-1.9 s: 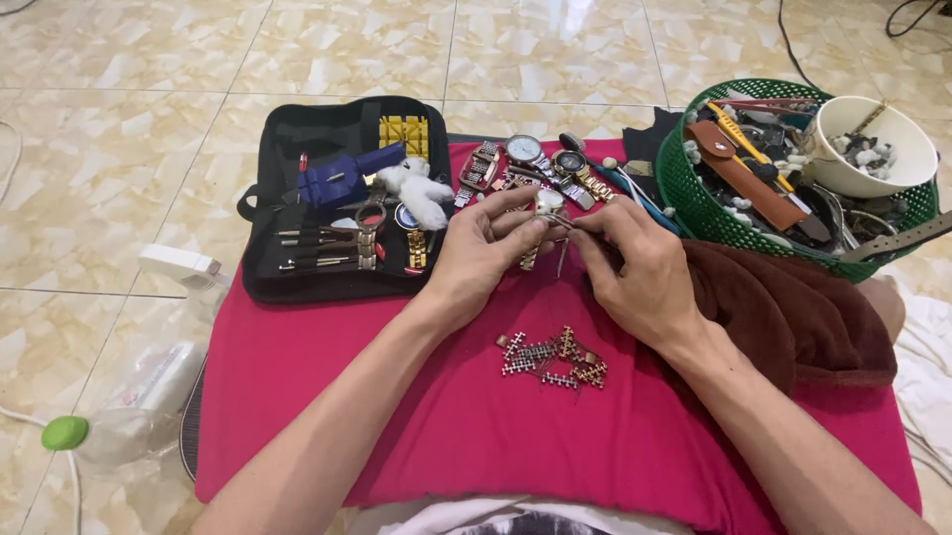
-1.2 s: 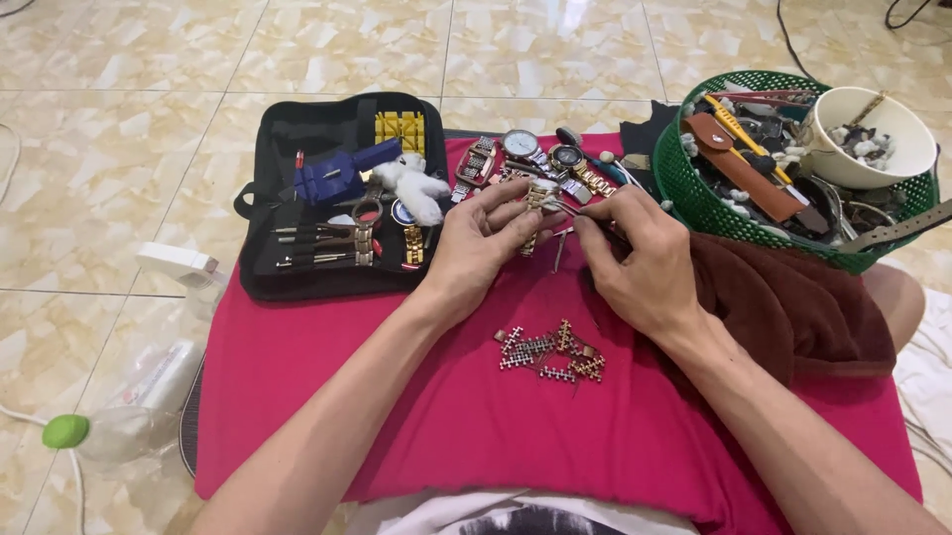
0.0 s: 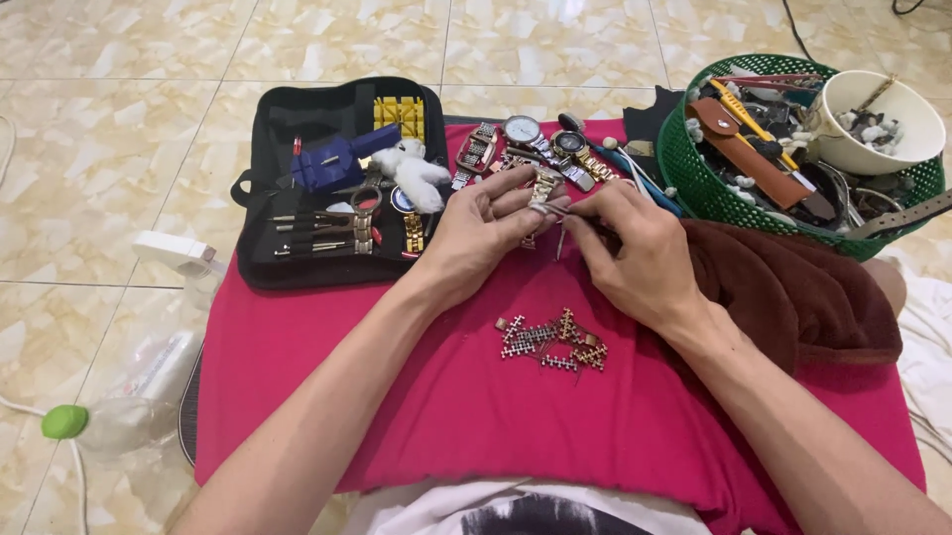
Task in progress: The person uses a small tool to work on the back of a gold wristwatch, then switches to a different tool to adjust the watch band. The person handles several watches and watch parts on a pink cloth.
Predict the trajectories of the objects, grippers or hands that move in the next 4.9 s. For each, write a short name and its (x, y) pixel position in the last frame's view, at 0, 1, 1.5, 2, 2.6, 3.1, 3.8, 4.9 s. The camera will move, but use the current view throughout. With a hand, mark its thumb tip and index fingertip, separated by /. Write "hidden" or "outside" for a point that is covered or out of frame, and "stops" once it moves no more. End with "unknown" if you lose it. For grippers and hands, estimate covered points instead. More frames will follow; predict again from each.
metal tweezers with cotton tip: (562, 213) (587, 187) (589, 187) (581, 192) (576, 201) (583, 190) (590, 187) (588, 184)
left hand: (543, 217)/(535, 166) (551, 224)/(547, 171) (554, 236)/(553, 172) (546, 227)/(542, 169) (531, 229)/(542, 182) (534, 202)/(545, 179) (539, 210)/(541, 173) (538, 205)/(546, 180)
right hand: (569, 219)/(570, 211) (591, 193)/(598, 189) (594, 192)/(603, 190) (585, 199)/(592, 194) (578, 208)/(583, 202) (589, 197)/(595, 193) (598, 191)/(605, 188) (600, 189)/(606, 186)

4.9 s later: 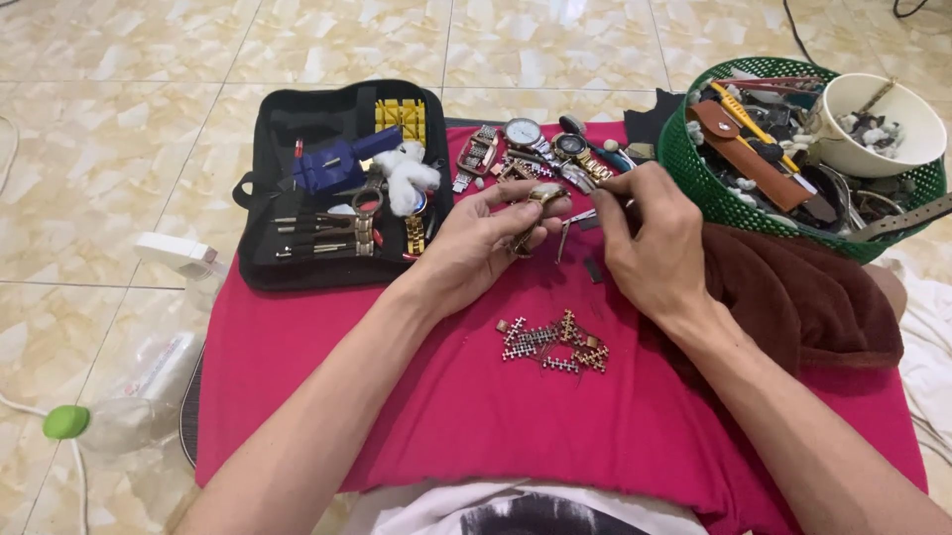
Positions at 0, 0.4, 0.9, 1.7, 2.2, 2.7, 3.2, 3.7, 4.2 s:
gold wristwatch with white dial: (543, 196) (537, 200) (547, 201) (538, 190) (537, 201) (537, 209) stops
metal tweezers with cotton tip: (589, 186) (582, 195) (574, 202) (581, 196) (589, 190) (584, 193) (575, 203) stops
left hand: (539, 206)/(547, 182) (536, 197)/(542, 193) (550, 207)/(549, 199) (534, 196)/(533, 182) (532, 200)/(547, 182) (538, 196)/(552, 198) (534, 194)/(546, 206) stops
right hand: (601, 190)/(607, 187) (586, 202)/(593, 196) (580, 209)/(583, 203) (587, 204)/(595, 202) (601, 195)/(603, 191) (593, 199)/(597, 196) (580, 208)/(586, 206) (580, 207)/(586, 203) (580, 211)/(581, 209)

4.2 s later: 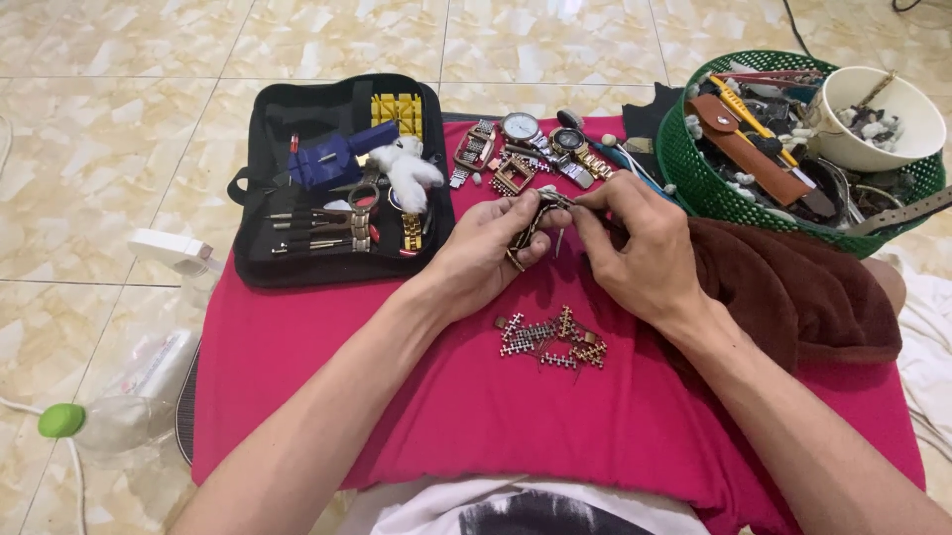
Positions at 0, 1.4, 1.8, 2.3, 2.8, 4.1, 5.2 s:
gold wristwatch with white dial: (538, 211) (531, 197) (536, 192) (545, 190) (547, 191) (531, 192) (518, 197)
metal tweezers with cotton tip: (570, 202) (586, 187) (581, 189) (589, 185) (584, 189) (587, 188) (574, 198)
left hand: (535, 187)/(546, 203) (523, 180)/(541, 189) (526, 181)/(547, 176) (538, 201)/(544, 171) (552, 210)/(542, 173) (551, 210)/(537, 167) (550, 211)/(535, 172)
right hand: (578, 206)/(579, 204) (596, 191)/(597, 189) (589, 195)/(594, 190) (598, 192)/(601, 186) (595, 196)/(599, 194) (596, 195)/(601, 189) (584, 204)/(588, 197)

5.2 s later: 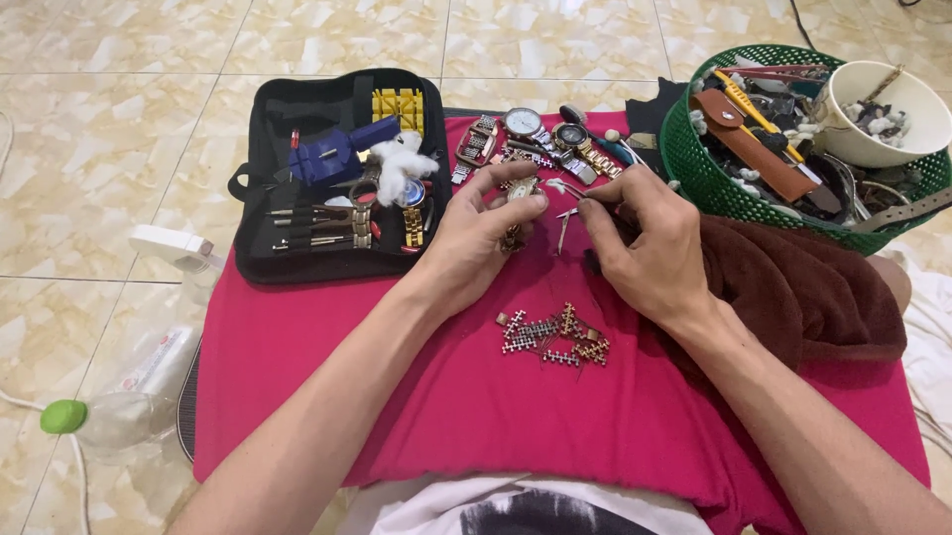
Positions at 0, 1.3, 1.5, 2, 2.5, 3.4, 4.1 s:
left hand: (553, 207)/(537, 168) (545, 218)/(546, 170) (550, 219)/(551, 169) (553, 211)/(550, 163) (544, 212)/(538, 171) (539, 190)/(542, 178) (548, 208)/(552, 187)
right hand: (587, 200)/(591, 192) (577, 210)/(582, 210) (578, 209)/(584, 209) (593, 197)/(595, 193) (592, 198)/(594, 194) stops

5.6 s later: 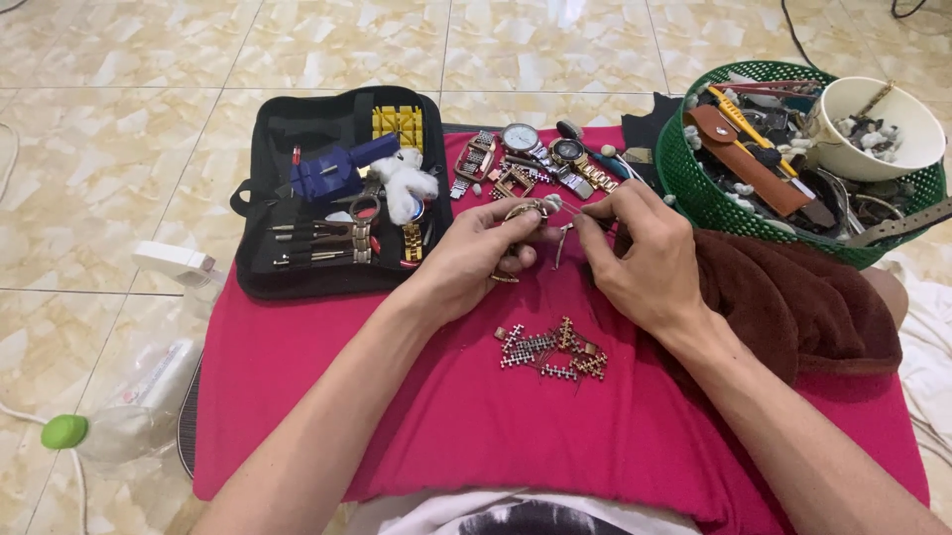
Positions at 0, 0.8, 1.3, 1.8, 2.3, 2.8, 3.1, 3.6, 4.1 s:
gold wristwatch with white dial: (522, 214) (525, 219) (525, 219) (524, 227) (521, 228) (535, 225) stops
metal tweezers with cotton tip: (573, 210) (566, 217) (570, 213) (571, 208) (567, 215) (559, 227) stops
left hand: (540, 216)/(552, 204) (541, 221)/(557, 213) (542, 222)/(558, 212) (535, 238)/(530, 182) (535, 244)/(511, 205) (541, 237)/(521, 222) (539, 239)/(520, 222) (539, 240)/(532, 221) (540, 242)/(529, 220)
right hand: (582, 217)/(588, 213) (574, 223)/(578, 219) (580, 218)/(586, 216) (583, 217)/(586, 211) (577, 222)/(581, 218) (560, 232)/(568, 230) (562, 233)/(568, 230) (568, 232)/(573, 226) (577, 231)/(578, 229)

